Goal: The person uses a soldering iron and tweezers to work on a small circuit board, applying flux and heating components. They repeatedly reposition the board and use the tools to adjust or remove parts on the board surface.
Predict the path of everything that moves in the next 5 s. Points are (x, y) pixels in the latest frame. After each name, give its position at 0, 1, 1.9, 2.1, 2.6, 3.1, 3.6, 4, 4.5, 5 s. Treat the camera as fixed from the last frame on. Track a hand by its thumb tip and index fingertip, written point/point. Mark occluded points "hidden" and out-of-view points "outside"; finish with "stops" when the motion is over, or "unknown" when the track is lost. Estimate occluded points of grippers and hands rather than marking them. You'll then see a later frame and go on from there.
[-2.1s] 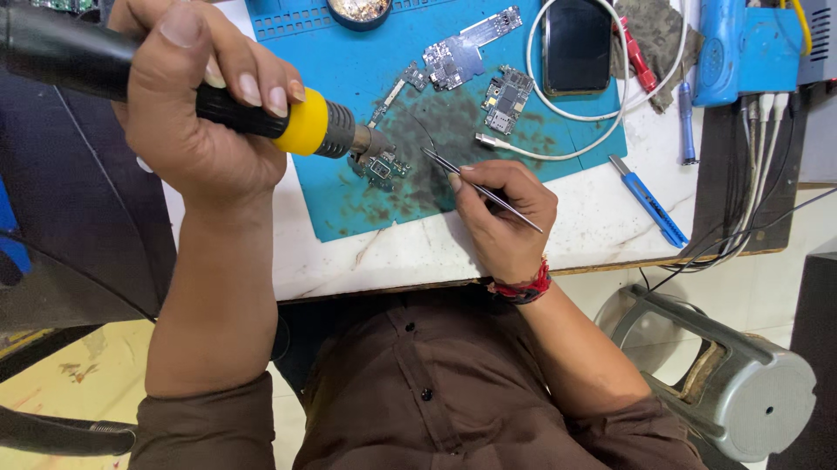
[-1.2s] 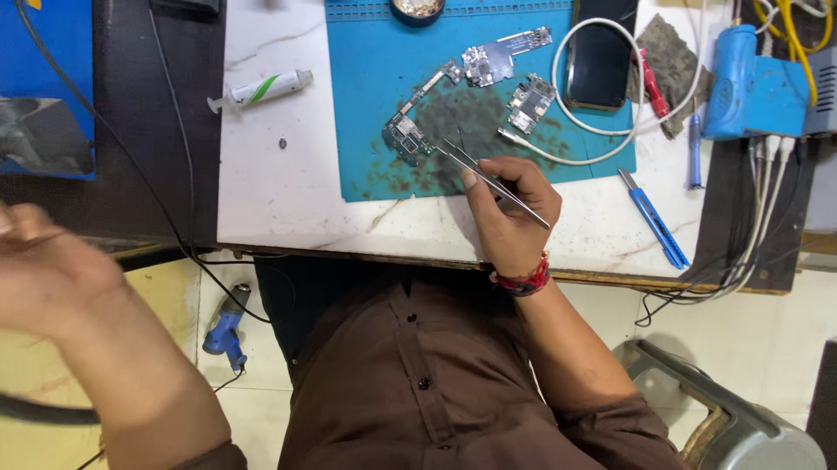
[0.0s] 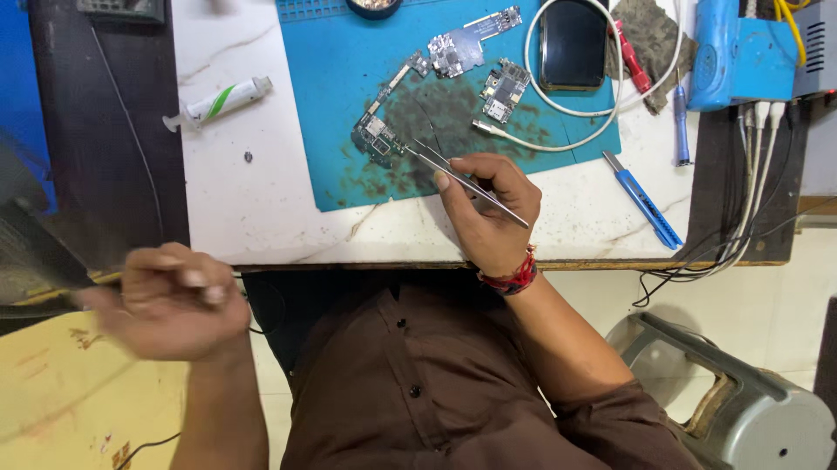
metal tweezers: (471, 185) (492, 180) (492, 199) (490, 194) (497, 204) (483, 201) (470, 184) (457, 190) stops
white and green flux syringe: (224, 102) (369, 156) (392, 181) (391, 180) (392, 176) (303, 117) (254, 121) stops
left hand: (120, 277)/(172, 253) (374, 160)/(371, 139) (391, 180)/(395, 159) (389, 180)/(394, 158) (387, 175)/(393, 154) (303, 133)/(301, 94) (363, 160)/(345, 114) (381, 170)/(354, 107) stops
right hand: (443, 175)/(456, 164) (482, 177)/(486, 164) (444, 191)/(459, 179) (442, 190)/(454, 180) (473, 200)/(476, 187) (475, 208)/(479, 190) (458, 182)/(456, 163) (448, 190)/(452, 172) stops

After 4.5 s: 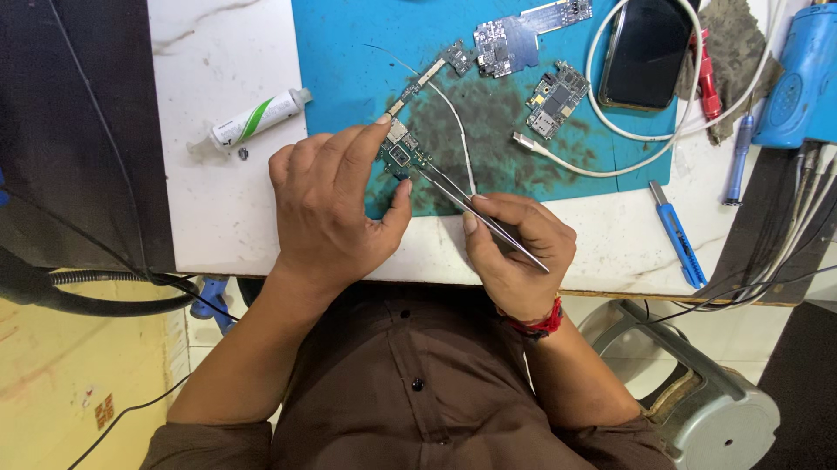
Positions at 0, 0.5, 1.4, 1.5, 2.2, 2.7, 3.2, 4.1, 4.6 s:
metal tweezers: (487, 218) (489, 216) (490, 214) (492, 214) (489, 215) (488, 217) (484, 217) (488, 233) (549, 205)
right hand: (471, 217)/(480, 198) (475, 215)/(483, 198) (475, 215)/(486, 202) (476, 215)/(486, 201) (475, 216)/(486, 203) (473, 216)/(485, 203) (470, 216)/(482, 203) (471, 231)/(479, 216) (556, 209)/(555, 197)

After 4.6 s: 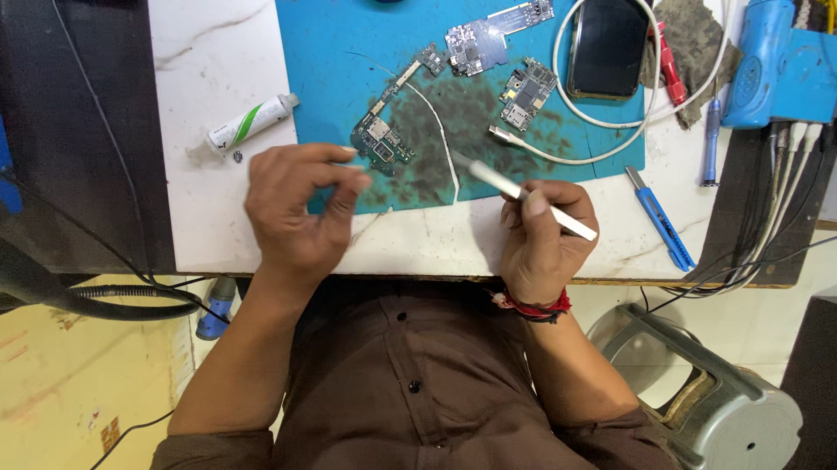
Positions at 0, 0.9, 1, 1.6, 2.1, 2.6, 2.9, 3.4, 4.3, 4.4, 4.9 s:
metal tweezers: (527, 197) (491, 189) (493, 191) (491, 194) (491, 192) (493, 189) (534, 175) (538, 170) (469, 210) stops
left hand: (367, 179)/(356, 183) (372, 175)/(348, 156) (380, 178)/(353, 150) (395, 182)/(361, 137) stops
right hand: (534, 200)/(533, 190) (472, 189)/(484, 167) (473, 189)/(483, 166) (470, 188)/(477, 169) (469, 185)/(476, 170) (476, 185)/(481, 170) (539, 172)/(534, 161) (564, 180)/(554, 172) (448, 202)/(454, 189) stops

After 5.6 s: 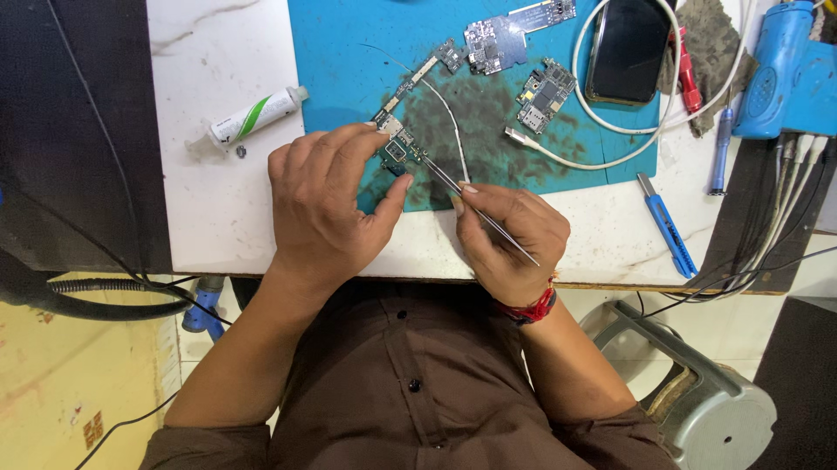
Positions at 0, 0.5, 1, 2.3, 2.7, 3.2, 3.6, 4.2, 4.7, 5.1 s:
black hot air gun with yellow collar: hidden hidden hidden (292, 229) (179, 298) (230, 226) (346, 37) (330, 28) (342, 36) (345, 37)
metal tweezers: (481, 211) (490, 211) (507, 205) (281, 205) (486, 290) (522, 212) (505, 192) (504, 203) stops
left hand: (406, 181)/(382, 137) (405, 179)/(380, 136) (117, 256)/(15, 269) (324, 348)/(304, 278) (137, 356)/(116, 278) (311, 188)/(294, 186) outside outside outside/(381, 10) outside/(388, 6)
right hand: (463, 207)/(468, 190) (467, 203)/(476, 188) (484, 200)/(491, 179) (303, 280)/(260, 266) (454, 280)/(442, 237) (519, 233)/(526, 171) (487, 196)/(500, 166) (486, 199)/(494, 187) stops

